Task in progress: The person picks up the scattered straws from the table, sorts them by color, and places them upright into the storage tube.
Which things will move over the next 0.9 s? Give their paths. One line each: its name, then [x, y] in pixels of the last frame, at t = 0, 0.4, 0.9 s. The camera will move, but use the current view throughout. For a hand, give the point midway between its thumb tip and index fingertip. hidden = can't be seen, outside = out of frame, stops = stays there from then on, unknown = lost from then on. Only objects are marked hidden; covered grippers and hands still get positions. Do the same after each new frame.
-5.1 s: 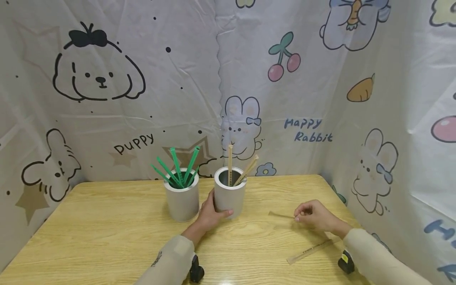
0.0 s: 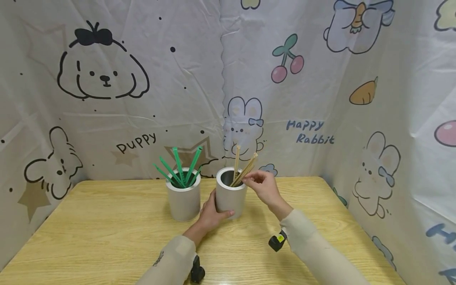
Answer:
right hand: [243, 178] [247, 181] [250, 186]

